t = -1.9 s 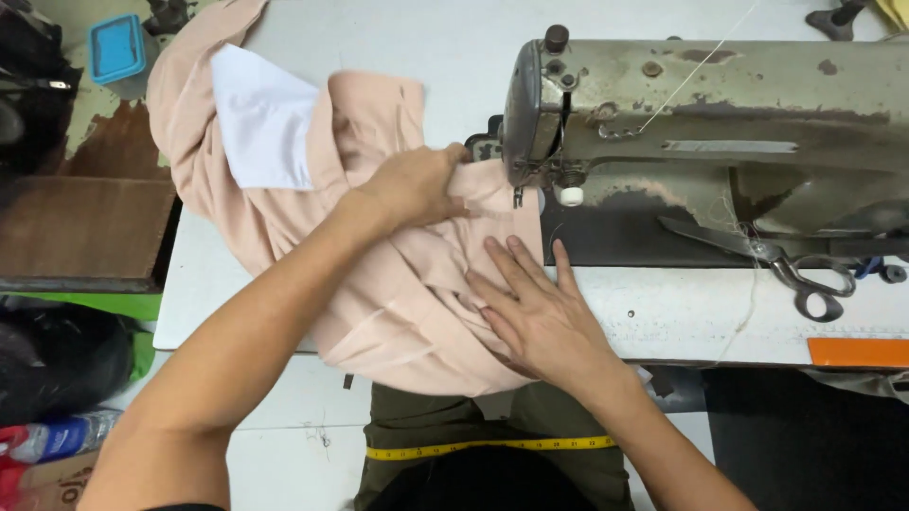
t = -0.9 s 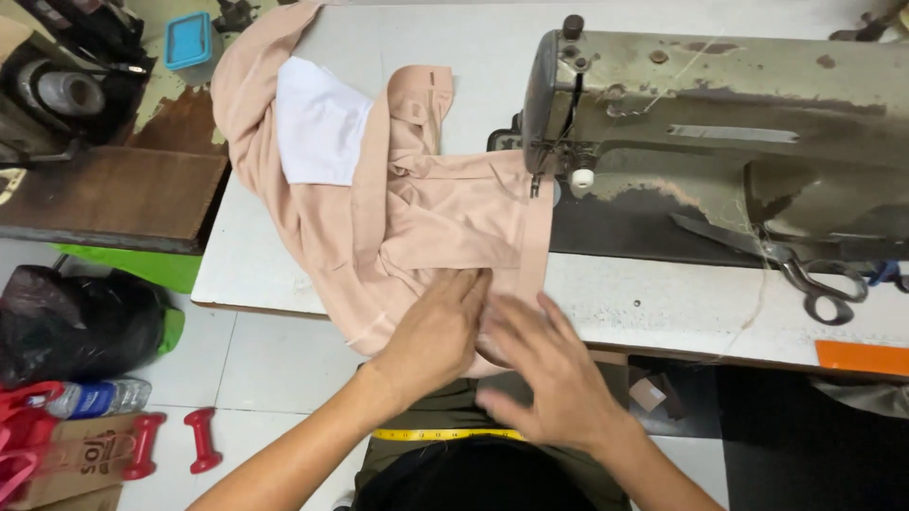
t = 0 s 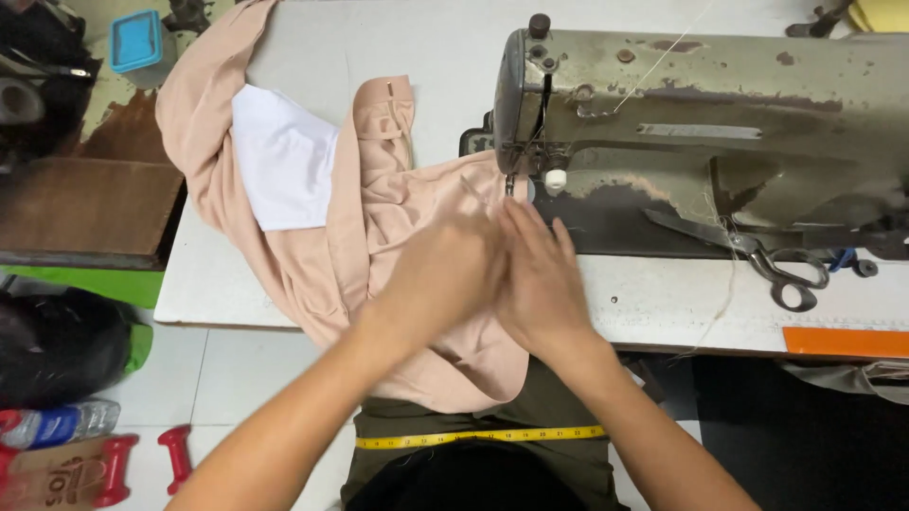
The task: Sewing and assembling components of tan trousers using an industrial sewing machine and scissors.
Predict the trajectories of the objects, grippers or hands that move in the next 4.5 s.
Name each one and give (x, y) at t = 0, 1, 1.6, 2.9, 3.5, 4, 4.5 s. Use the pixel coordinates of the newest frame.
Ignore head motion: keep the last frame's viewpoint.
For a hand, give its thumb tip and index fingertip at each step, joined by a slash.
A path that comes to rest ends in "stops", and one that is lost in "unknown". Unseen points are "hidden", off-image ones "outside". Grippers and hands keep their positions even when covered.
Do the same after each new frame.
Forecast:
tan trousers with white pockets: (355, 227) (342, 207) (354, 212) (354, 211) (345, 213) stops
left hand: (501, 271)/(494, 263) (427, 176)/(443, 145) (522, 249)/(510, 201) (523, 241)/(501, 181) (520, 239)/(499, 178) stops
right hand: (503, 275)/(502, 228) (503, 285)/(508, 225) (530, 226)/(534, 184) (537, 234)/(528, 187) (653, 224)/(666, 176) (776, 257)/(781, 222) (774, 262)/(783, 222)

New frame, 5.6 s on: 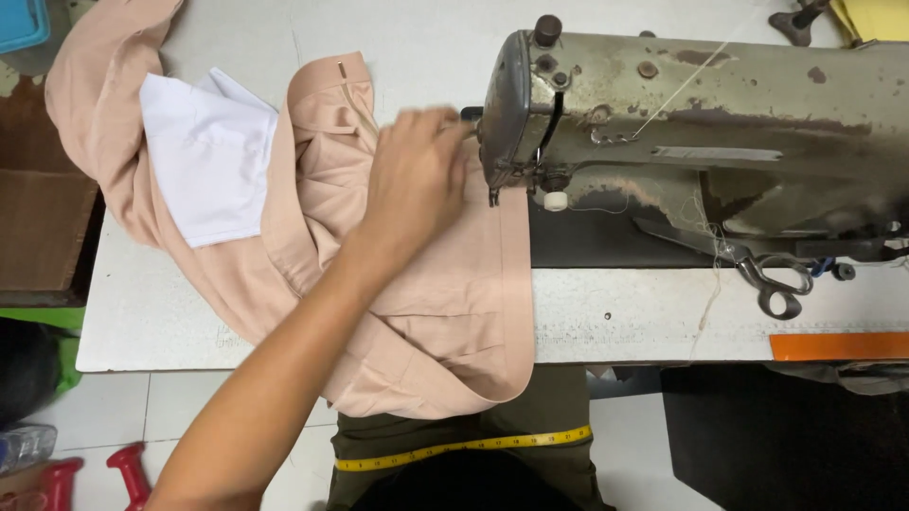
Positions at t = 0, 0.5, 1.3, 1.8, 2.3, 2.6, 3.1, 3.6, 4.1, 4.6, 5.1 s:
tan trousers with white pockets: (305, 227) (309, 230) (325, 202) (395, 207) (386, 238) (350, 218) (383, 256) (370, 233) (377, 205) stops
left hand: (463, 167)/(474, 144) (481, 157)/(484, 152) (459, 279)/(442, 205) (476, 365)/(459, 293) (433, 357)/(469, 324) (482, 219)/(503, 232) (439, 477)/(450, 381) (481, 270)/(469, 212) (504, 229)/(490, 169) (509, 225)/(490, 167) (510, 220)/(487, 164)

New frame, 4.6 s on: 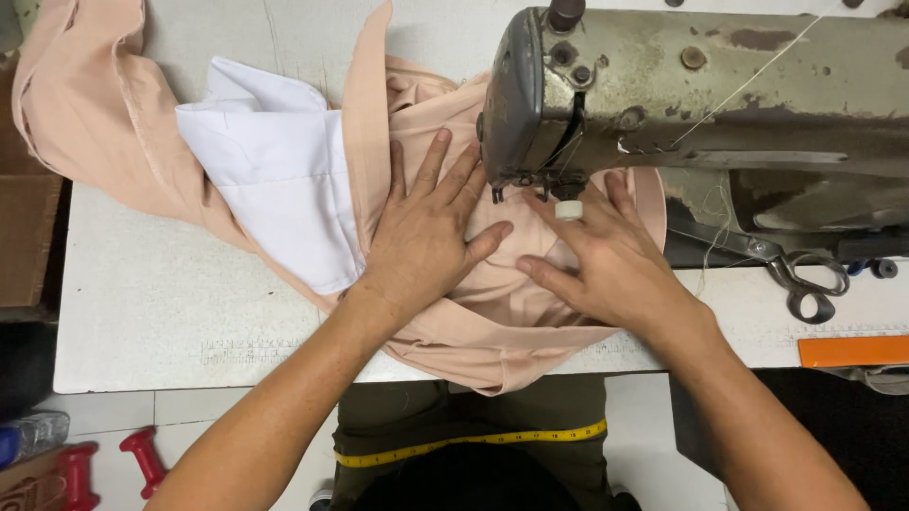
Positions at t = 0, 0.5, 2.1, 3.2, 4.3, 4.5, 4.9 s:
tan trousers with white pockets: (366, 210) (364, 207) (349, 218) (292, 286) (307, 231) stops
left hand: (510, 230)/(488, 163) (511, 225)/(485, 160) (477, 224)/(467, 166) (463, 368)/(443, 384) (484, 190)/(487, 146) (484, 191)/(486, 146) (518, 233)/(491, 149)
right hand: (530, 264)/(535, 205) (806, 262)/(830, 233) (816, 263)/(823, 242) (488, 419)/(480, 424) (498, 277)/(516, 210) (499, 278)/(517, 211) (514, 277)/(542, 212)

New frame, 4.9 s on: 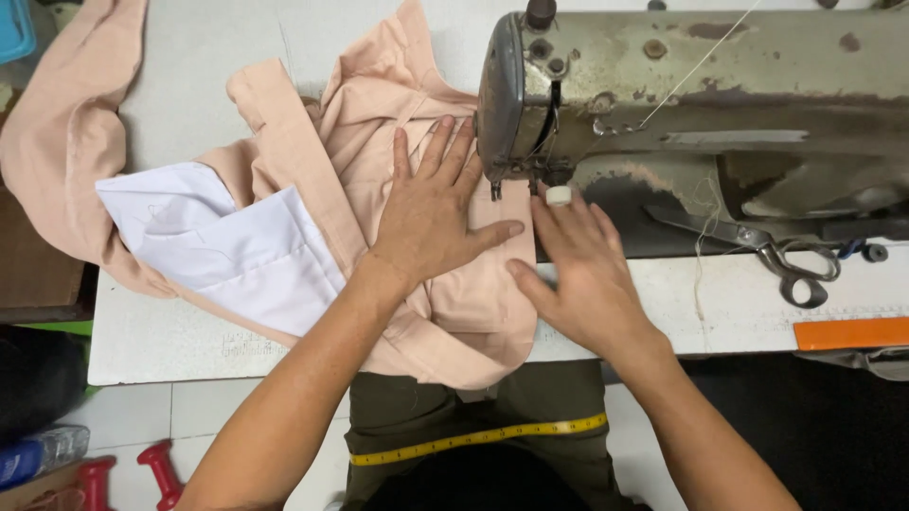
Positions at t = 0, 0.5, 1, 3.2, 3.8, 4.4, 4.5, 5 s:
tan trousers with white pockets: (320, 220) (316, 223) (317, 224) (308, 166) (294, 191) (313, 279) (318, 267) (322, 250)
left hand: (516, 221)/(489, 144) (523, 232)/(494, 140) (522, 231)/(489, 147) (458, 140)/(474, 92) (444, 174)/(428, 170) (468, 259)/(471, 247) (482, 265)/(504, 266) (488, 200)/(477, 156)
right hand: (514, 263)/(537, 200) (748, 253)/(791, 214) (760, 255)/(809, 214) (826, 166)/(783, 153) (329, 399)/(326, 382) (492, 332)/(502, 281) (479, 318)/(496, 259) (482, 270)/(508, 206)

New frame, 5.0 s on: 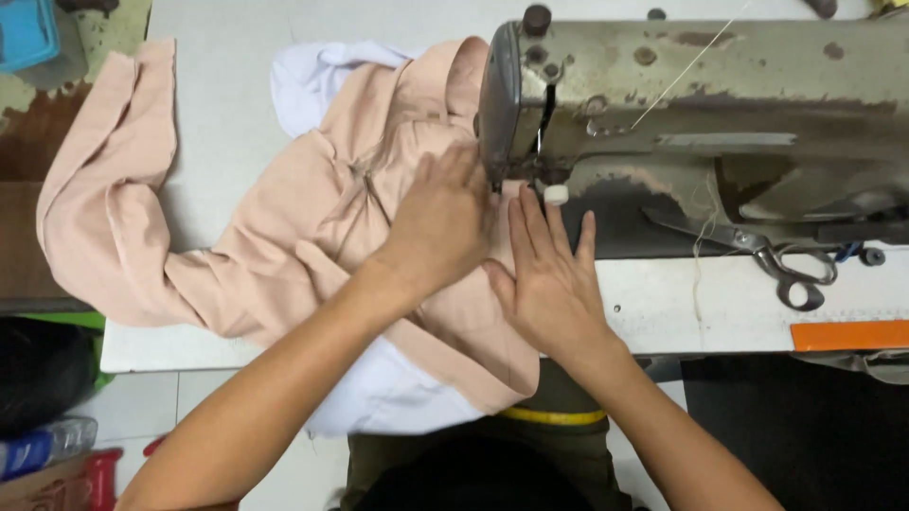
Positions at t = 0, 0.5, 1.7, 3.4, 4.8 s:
tan trousers with white pockets: (334, 241) (340, 226) (337, 229) (335, 242) (331, 209)
left hand: (494, 196)/(484, 153) (483, 185)/(476, 141) (526, 215)/(477, 138) (489, 212)/(471, 161) (519, 220)/(478, 130)
right hand: (487, 263)/(514, 202) (496, 244)/(516, 187) (772, 248)/(795, 218) unknown

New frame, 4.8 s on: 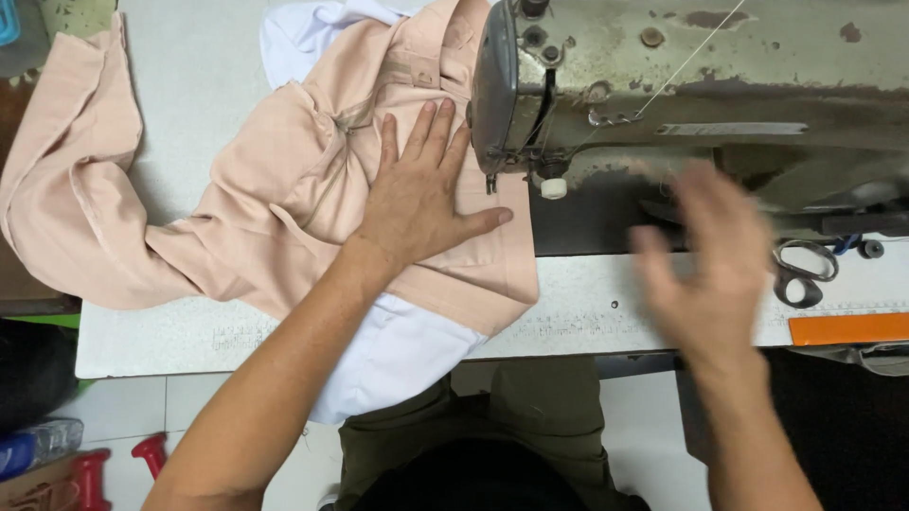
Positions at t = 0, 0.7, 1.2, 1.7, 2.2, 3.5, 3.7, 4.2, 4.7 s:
tan trousers with white pockets: (315, 206) (315, 198) (310, 202) (312, 200) (284, 168) (333, 307) (317, 301) (308, 270) (311, 245)
left hand: (513, 216)/(469, 121) (510, 212)/(468, 116) (508, 214)/(470, 114) (479, 174)/(473, 118) (450, 129)/(443, 80) (354, 368)/(376, 352) (464, 276)/(466, 232) (479, 201)/(479, 151) (476, 210)/(460, 158)
right hand: (641, 232)/(678, 177) (768, 246)/(789, 219) (786, 237)/(791, 225) unknown

